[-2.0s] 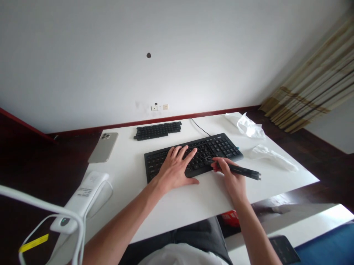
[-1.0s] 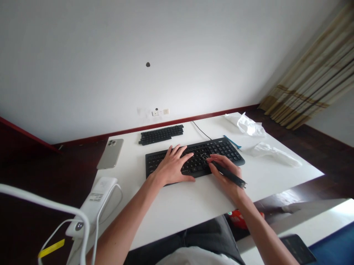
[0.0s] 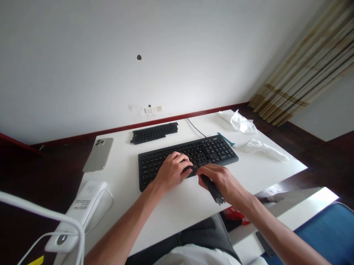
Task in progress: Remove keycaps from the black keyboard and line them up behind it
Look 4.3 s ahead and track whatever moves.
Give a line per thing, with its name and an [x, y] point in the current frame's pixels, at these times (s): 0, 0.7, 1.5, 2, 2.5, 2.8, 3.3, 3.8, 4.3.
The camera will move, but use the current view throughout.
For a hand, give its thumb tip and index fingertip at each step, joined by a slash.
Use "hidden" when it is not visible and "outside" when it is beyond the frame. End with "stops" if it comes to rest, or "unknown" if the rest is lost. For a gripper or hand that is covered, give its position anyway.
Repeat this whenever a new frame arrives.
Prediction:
black keycap puller with wire loop: [211, 188] [205, 168] [203, 158] [206, 156] [213, 154] [219, 160] [214, 162] [182, 152] [176, 157]
left hand: [192, 170]/[193, 166] [194, 173]/[191, 168] [195, 170]/[194, 156] [195, 170]/[198, 157] [196, 172]/[196, 156] [192, 170]/[194, 166] [173, 154]/[174, 150] [166, 146]/[166, 144] [150, 140]/[152, 143]
right hand: [204, 179]/[200, 183] [198, 170]/[194, 173] [190, 157]/[193, 168] [191, 155]/[194, 167] [197, 153]/[201, 166] [199, 153]/[202, 164] [206, 155]/[200, 159] [188, 153]/[177, 150] [179, 156]/[170, 154]

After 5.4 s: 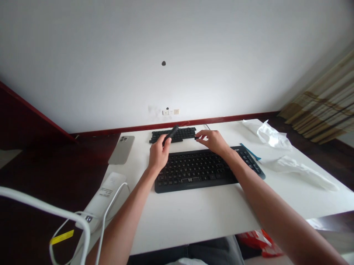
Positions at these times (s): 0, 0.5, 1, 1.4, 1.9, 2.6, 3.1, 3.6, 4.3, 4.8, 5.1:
black keycap puller with wire loop: [170, 135] [164, 129] [164, 129] [165, 129] [165, 130] [165, 130] [165, 130] [165, 129] [170, 134] [174, 138] [178, 138]
black keycap: [196, 138] [191, 143] [189, 142] [189, 142] [190, 141] [188, 141] [185, 140] [185, 139] [186, 139] hidden hidden
left hand: [170, 139]/[171, 138] [162, 135]/[165, 138] [161, 135]/[165, 138] [162, 135]/[166, 138] [162, 135]/[166, 138] [162, 135]/[166, 138] [163, 135]/[167, 138] [163, 135]/[167, 138] [169, 138]/[170, 139] [174, 142]/[175, 143] [176, 143]/[177, 146]
right hand: [197, 140]/[195, 138] [194, 144]/[191, 143] [194, 145]/[190, 145] [193, 143]/[190, 142] [192, 142]/[189, 140] [192, 143]/[189, 141] [190, 144]/[186, 141] [190, 144]/[185, 140] [188, 138]/[188, 139] [188, 143]/[184, 124] [189, 144]/[186, 123]

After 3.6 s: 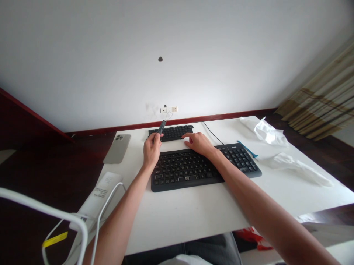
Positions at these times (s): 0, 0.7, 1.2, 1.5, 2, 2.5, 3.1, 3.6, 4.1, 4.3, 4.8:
black keycap puller with wire loop: [161, 127] [166, 132] [171, 136] [174, 136] [173, 136] [171, 136] [175, 137] [175, 137] [177, 140] stops
left hand: [159, 133]/[163, 136] [165, 136]/[167, 138] [170, 140]/[171, 141] [173, 141]/[174, 144] [172, 141]/[173, 144] [169, 140]/[171, 143] [173, 141]/[173, 146] [173, 141]/[174, 146] [174, 144]/[174, 147] stops
right hand: [187, 142]/[183, 138] [185, 136]/[185, 137] [184, 141]/[180, 122] [185, 142]/[182, 121] [191, 136]/[189, 119] [192, 134]/[187, 126] [193, 134]/[188, 123] [193, 135]/[187, 123] [195, 127]/[192, 127] stops

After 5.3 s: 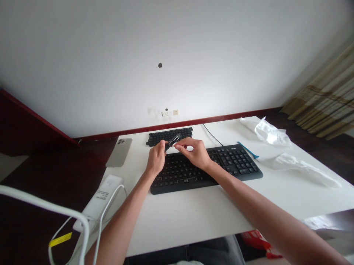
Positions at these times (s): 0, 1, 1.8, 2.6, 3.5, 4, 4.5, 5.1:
black keycap puller with wire loop: [170, 143] [177, 142] [177, 140] [171, 142] [169, 145] [165, 143] [170, 147] [190, 135]
left hand: [164, 140]/[171, 147] [170, 145]/[175, 149] [173, 144]/[173, 142] [174, 143]/[173, 140] [170, 141]/[168, 137] [157, 135]/[161, 133] [167, 139]/[172, 139] [171, 142]/[174, 149]
right hand: [176, 146]/[175, 147] [175, 148]/[174, 143] [178, 145]/[177, 139] [177, 153]/[174, 151] [184, 146]/[180, 141] [175, 155]/[178, 151] [174, 157]/[176, 160] [182, 137]/[182, 139]

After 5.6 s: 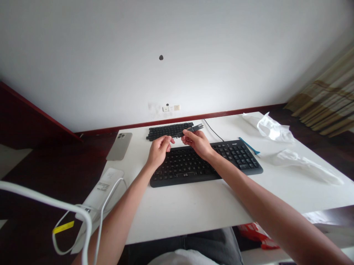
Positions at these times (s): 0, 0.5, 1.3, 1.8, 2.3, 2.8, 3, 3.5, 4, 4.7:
black keycap puller with wire loop: [191, 130] [209, 124] [242, 182] [240, 179] [231, 177] [227, 158] [230, 160] [232, 159] [239, 157] [249, 174]
black keycap: hidden hidden [214, 173] [214, 173] hidden hidden hidden hidden hidden [212, 166]
left hand: [170, 136]/[174, 144] [177, 142]/[177, 139] [207, 173]/[209, 169] [207, 173]/[209, 170] [207, 174]/[207, 171] [204, 175]/[208, 171] [205, 179]/[211, 174] [208, 189]/[213, 170] [207, 184]/[215, 169] [208, 177]/[211, 162]
right hand: [184, 130]/[184, 139] [194, 126]/[193, 129] [223, 174]/[222, 171] [220, 173]/[217, 170] [212, 171]/[210, 175] [211, 162]/[215, 174] [211, 162]/[216, 174] [212, 160]/[217, 172] [217, 157]/[222, 171] [226, 156]/[219, 166]

